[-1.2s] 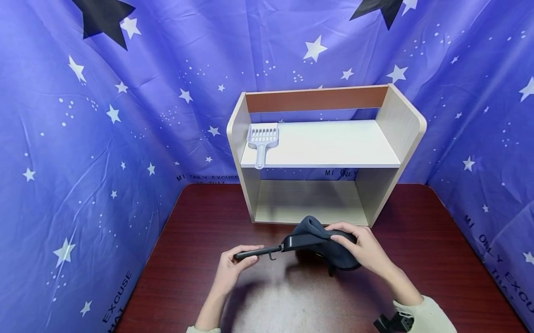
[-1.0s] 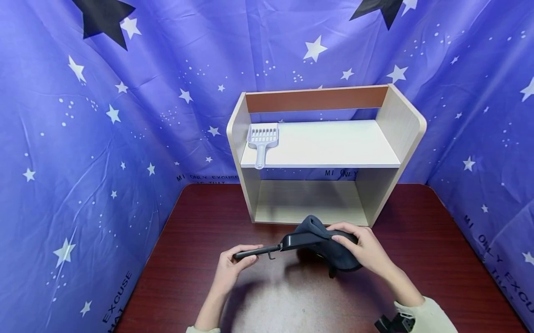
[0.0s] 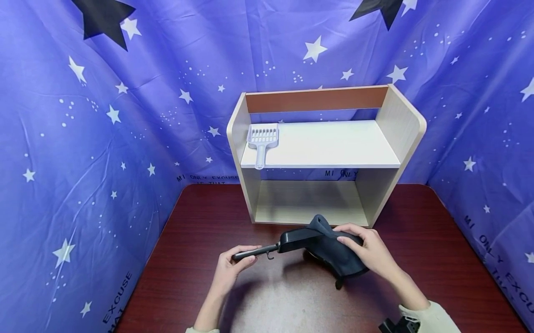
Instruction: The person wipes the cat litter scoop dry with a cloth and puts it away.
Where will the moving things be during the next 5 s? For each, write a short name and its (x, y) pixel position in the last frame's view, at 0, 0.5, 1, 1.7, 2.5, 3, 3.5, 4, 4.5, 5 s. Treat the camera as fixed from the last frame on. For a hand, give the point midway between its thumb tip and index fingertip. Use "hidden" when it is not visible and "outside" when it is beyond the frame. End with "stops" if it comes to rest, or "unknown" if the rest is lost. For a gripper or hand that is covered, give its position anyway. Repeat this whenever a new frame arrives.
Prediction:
dark gray cloth with yellow lining: (334, 248) (335, 240) (319, 231) (307, 228) (306, 226) (311, 229) (311, 230) (312, 230) (315, 232) (316, 232)
left hand: (259, 254) (265, 256) (268, 258) (270, 257) (264, 254) (263, 253) stops
right hand: (341, 235) (342, 227) (331, 222) (304, 238) (308, 238) (314, 235) (320, 232) (324, 229) (327, 229) (330, 228)

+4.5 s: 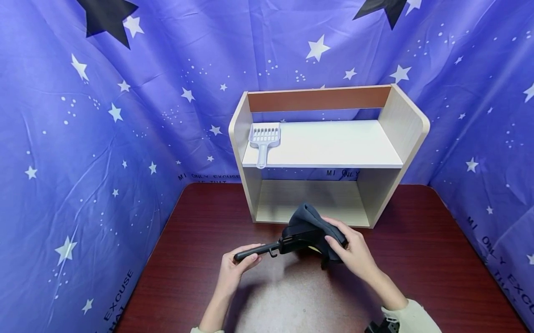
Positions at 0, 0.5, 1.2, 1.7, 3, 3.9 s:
black cat litter scoop: (282, 243) (283, 243) (285, 238) (286, 231) (297, 235) (291, 230)
dark gray cloth with yellow lining: (316, 232) (317, 232) (324, 249) (325, 249) (331, 234) (321, 248)
left hand: (261, 252) (261, 251) (261, 248) (265, 245) (295, 261) (293, 256)
right hand: (329, 228) (331, 228) (335, 231) (339, 228) (340, 220) (326, 236)

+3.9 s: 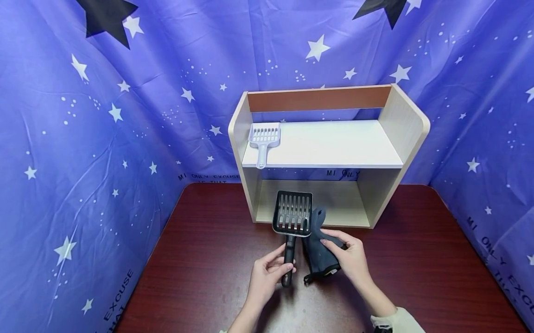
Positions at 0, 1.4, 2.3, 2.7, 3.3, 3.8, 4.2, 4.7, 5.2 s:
black cat litter scoop: (291, 230) (289, 230) (288, 229) (294, 232) (298, 236) (296, 235) (293, 231) (293, 230) (291, 218)
dark gray cloth with yellow lining: (321, 248) (310, 253) (317, 254) (325, 244) (332, 235) (328, 241) (322, 248) (317, 256) (320, 261)
right hand: (326, 236) (310, 247) (325, 242) (334, 231) (339, 221) (335, 228) (330, 236) (320, 245) (329, 252)

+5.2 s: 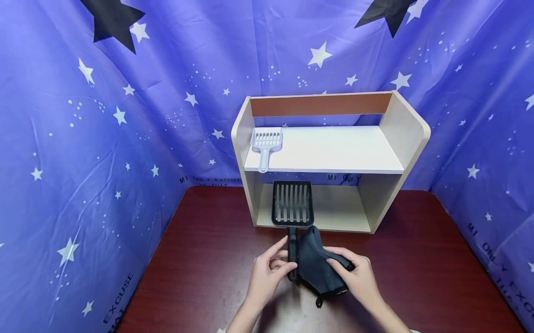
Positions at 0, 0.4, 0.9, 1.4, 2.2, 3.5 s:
black cat litter scoop: (292, 222) (296, 197) (302, 158) (302, 154) stops
dark gray cloth with yellow lining: (321, 265) (332, 270) (332, 271) (334, 271) (338, 270) (354, 262)
left hand: (297, 252) (298, 227) (304, 183) (305, 169) (301, 164) (277, 211)
right hand: (330, 256) (342, 260) (343, 262) (346, 260) (349, 260) (373, 247)

